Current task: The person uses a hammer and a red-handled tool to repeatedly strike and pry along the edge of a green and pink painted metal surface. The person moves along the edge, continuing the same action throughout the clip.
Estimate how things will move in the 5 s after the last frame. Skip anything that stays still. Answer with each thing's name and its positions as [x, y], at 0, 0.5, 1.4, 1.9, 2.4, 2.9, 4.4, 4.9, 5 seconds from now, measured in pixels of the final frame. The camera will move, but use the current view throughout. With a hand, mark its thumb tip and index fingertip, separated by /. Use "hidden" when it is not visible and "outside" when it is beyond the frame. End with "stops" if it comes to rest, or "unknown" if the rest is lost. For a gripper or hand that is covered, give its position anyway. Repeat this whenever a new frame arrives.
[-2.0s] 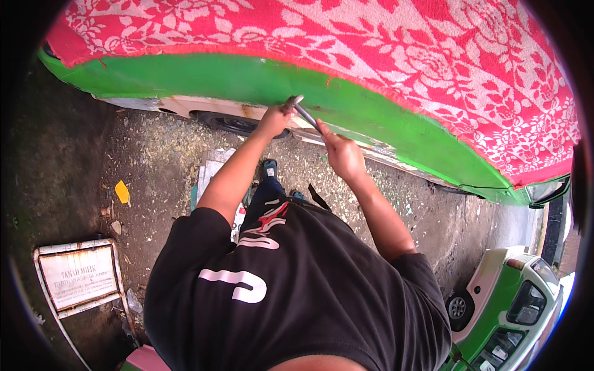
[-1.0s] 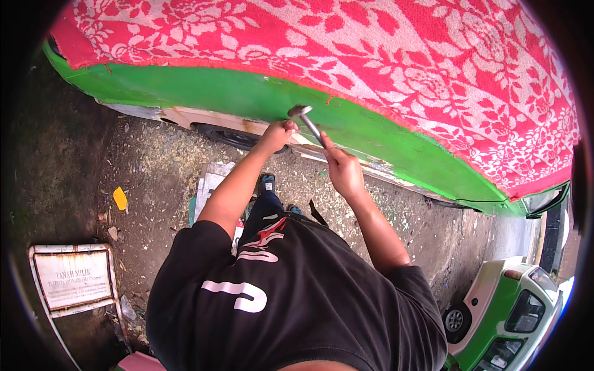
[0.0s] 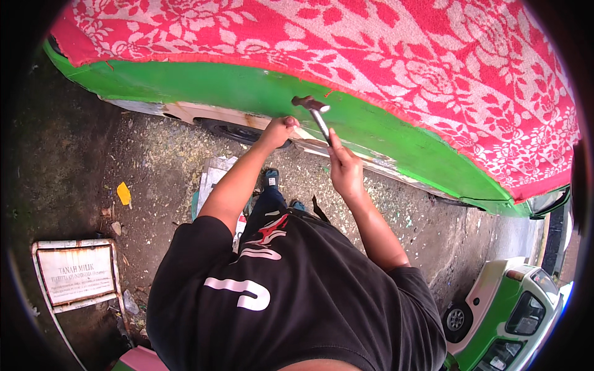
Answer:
metal hammer with black grip: [321, 122] [333, 141] [337, 149] [335, 150] [334, 152] [330, 140] [331, 134] [345, 140] [345, 142]
red-handled screwdriver: [289, 123] [280, 156] [283, 144] [284, 144] [285, 143] [291, 121] [301, 121] [273, 150] [275, 153]
left hand: [293, 125]/[297, 123] [287, 154]/[290, 150] [289, 142]/[292, 139] [291, 143]/[294, 139] [291, 140]/[293, 136] [295, 125]/[297, 122] [302, 124]/[304, 122] [277, 150]/[280, 145] [280, 152]/[285, 146]
right hand: [327, 150]/[326, 130] [339, 167]/[342, 149] [343, 175]/[348, 157] [341, 175]/[346, 158] [342, 179]/[347, 162] [335, 168]/[338, 155] [329, 162]/[336, 150] [345, 167]/[352, 158] [345, 169]/[352, 159]

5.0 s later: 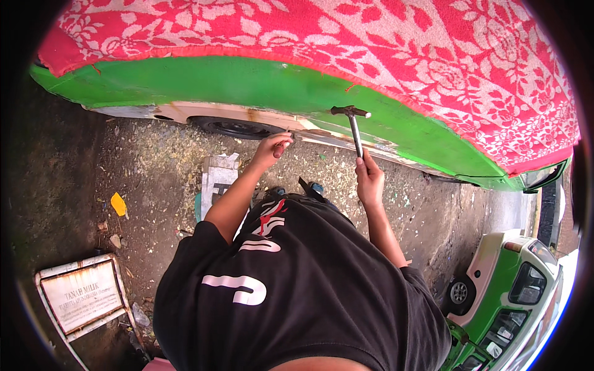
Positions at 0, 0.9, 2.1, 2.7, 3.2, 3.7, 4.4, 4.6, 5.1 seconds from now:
metal hammer with black grip: [355, 133] [353, 150] [310, 156] [313, 148] [350, 139] [354, 151] [347, 151] stops
red-handled screwdriver: [280, 147] [294, 142] [294, 131] [291, 131] [287, 143] [292, 143] stops
left hand: [286, 146]/[291, 140] [295, 142]/[302, 137] [299, 132]/[301, 129] [294, 130]/[294, 132] [291, 144]/[296, 139] [291, 146]/[299, 140] stops
right hand: [358, 159]/[362, 148] [353, 177]/[357, 170] [328, 180]/[323, 164] [331, 172]/[328, 155] [352, 166]/[357, 151] [354, 179]/[359, 165] [349, 177]/[353, 163] unknown

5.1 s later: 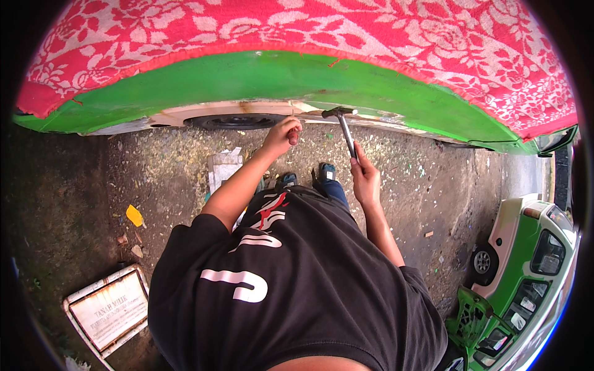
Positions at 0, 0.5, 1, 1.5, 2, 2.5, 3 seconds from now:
metal hammer with black grip: [346, 133] [346, 134] [346, 135] [348, 121] [328, 96] [302, 85] [295, 86]
red-handled screwdriver: [293, 132] [293, 130] [282, 123] [268, 115] [256, 111] [256, 115] [263, 120]
left hand: [294, 134]/[300, 127] [295, 131]/[301, 121] [292, 119]/[289, 114] [278, 110]/[276, 108] [266, 106]/[261, 106] [265, 110]/[261, 110] [271, 115]/[267, 115]
right hand: [352, 160]/[355, 145] [353, 161]/[356, 146] [355, 162]/[357, 147] [362, 149]/[362, 130] [353, 108]/[345, 96] [329, 93]/[321, 84] [322, 92]/[314, 84]

